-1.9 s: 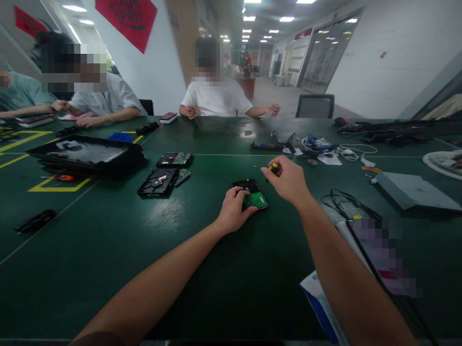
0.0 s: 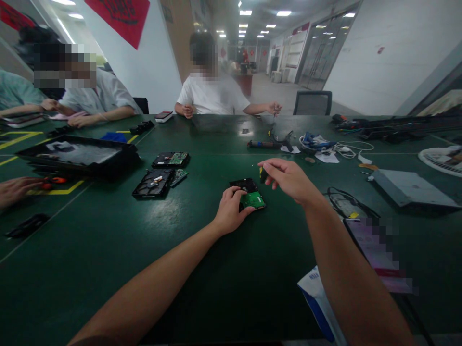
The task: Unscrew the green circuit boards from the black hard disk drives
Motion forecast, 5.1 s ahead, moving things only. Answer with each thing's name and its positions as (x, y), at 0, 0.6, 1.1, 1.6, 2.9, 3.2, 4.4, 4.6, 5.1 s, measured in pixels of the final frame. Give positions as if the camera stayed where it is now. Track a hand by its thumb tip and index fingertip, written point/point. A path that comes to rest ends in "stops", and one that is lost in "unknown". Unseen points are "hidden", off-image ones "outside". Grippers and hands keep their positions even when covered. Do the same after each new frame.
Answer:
right hand: (263, 165)/(258, 168) (264, 163)/(260, 166) (261, 167)/(260, 169) (263, 166)/(260, 167) (270, 159)/(264, 161) (266, 161)/(268, 163) (264, 165)/(260, 168) (262, 165)/(258, 169) (262, 164)/(262, 167)

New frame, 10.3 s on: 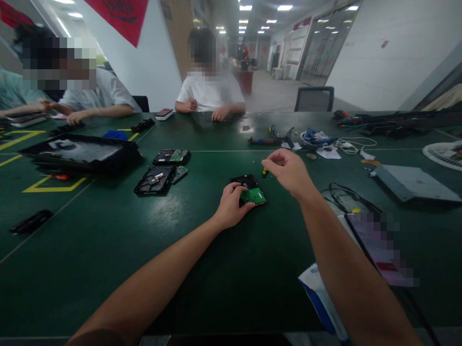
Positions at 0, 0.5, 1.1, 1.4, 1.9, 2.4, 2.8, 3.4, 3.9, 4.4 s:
right hand: (262, 161)/(267, 162) (264, 157)/(260, 162) (263, 160)/(268, 162) (262, 157)/(259, 163) (262, 159)/(266, 161) (263, 159)/(256, 158) (260, 162)/(260, 158) (260, 161)/(258, 160) (262, 159)/(267, 161) (264, 155)/(260, 159)

